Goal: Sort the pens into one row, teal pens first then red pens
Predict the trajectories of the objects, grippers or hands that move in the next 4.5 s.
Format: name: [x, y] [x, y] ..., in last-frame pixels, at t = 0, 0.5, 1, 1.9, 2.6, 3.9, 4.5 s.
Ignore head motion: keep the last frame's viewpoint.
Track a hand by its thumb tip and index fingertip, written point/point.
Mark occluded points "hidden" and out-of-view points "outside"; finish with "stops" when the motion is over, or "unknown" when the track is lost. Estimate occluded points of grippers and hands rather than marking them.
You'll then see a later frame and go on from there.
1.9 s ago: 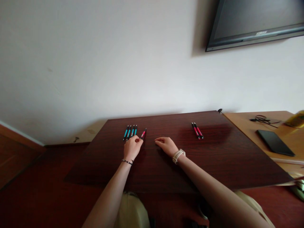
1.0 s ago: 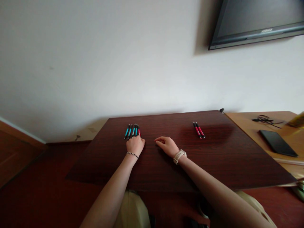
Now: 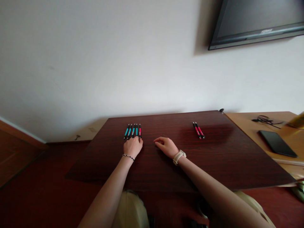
red pen: [197, 130] [197, 130] [197, 130] [197, 130] [197, 130] [197, 130] [165, 130]
left hand: [141, 139]/[138, 142] [137, 139]/[135, 143] [137, 138]/[136, 143] [140, 138]/[137, 144] [140, 138]/[137, 144] [156, 144]/[155, 146] [158, 145]/[157, 143]
right hand: [156, 143]/[154, 143] [156, 143]/[154, 143] [156, 143]/[154, 143] [156, 143]/[154, 143] [157, 143]/[156, 143] [201, 137]/[203, 139] [172, 137]/[173, 139]

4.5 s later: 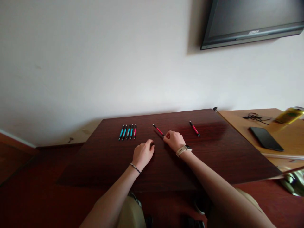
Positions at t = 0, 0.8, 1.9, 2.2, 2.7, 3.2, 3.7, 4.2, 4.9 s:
red pen: [159, 130] [145, 134] [139, 133] [138, 132] stops
left hand: [152, 146]/[152, 143] [151, 143]/[151, 140] [134, 140]/[134, 140] [133, 139]/[134, 138] [140, 141]/[139, 142] [136, 141]/[135, 142] [136, 140]/[134, 141] stops
right hand: [166, 137]/[168, 139] [154, 143]/[155, 143] [191, 136]/[190, 136] [191, 136]/[190, 137] [191, 135]/[190, 136] [192, 135]/[192, 135] [192, 134]/[192, 135] [190, 134]/[189, 135] [189, 134]/[188, 135]

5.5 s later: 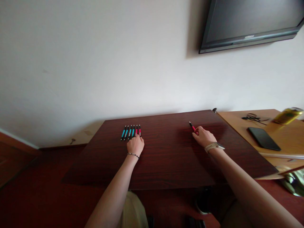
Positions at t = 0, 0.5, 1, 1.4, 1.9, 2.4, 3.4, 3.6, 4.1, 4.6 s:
red pen: [194, 129] [194, 129] [189, 131] [180, 131] [157, 135] [149, 135] [148, 133] stops
left hand: [141, 138]/[139, 140] [140, 138]/[138, 140] [140, 138]/[138, 141] [144, 141]/[141, 145] [158, 147]/[161, 140] [151, 142]/[152, 138] [149, 140]/[152, 139] [149, 140]/[152, 138] [146, 141]/[150, 139] [147, 139]/[150, 136]
right hand: [193, 133]/[196, 133] [195, 134]/[199, 133] [191, 136]/[195, 138] [182, 136]/[185, 139] [159, 143]/[162, 144] [157, 145]/[158, 145] [169, 146]/[169, 146] stops

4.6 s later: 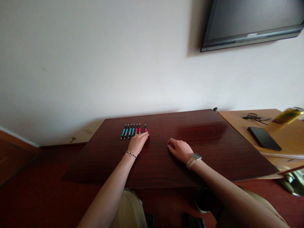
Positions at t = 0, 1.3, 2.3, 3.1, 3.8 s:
left hand: [147, 138]/[150, 135] [144, 137]/[147, 136] [139, 137]/[143, 129] [144, 137]/[146, 129] [141, 137]/[146, 131]

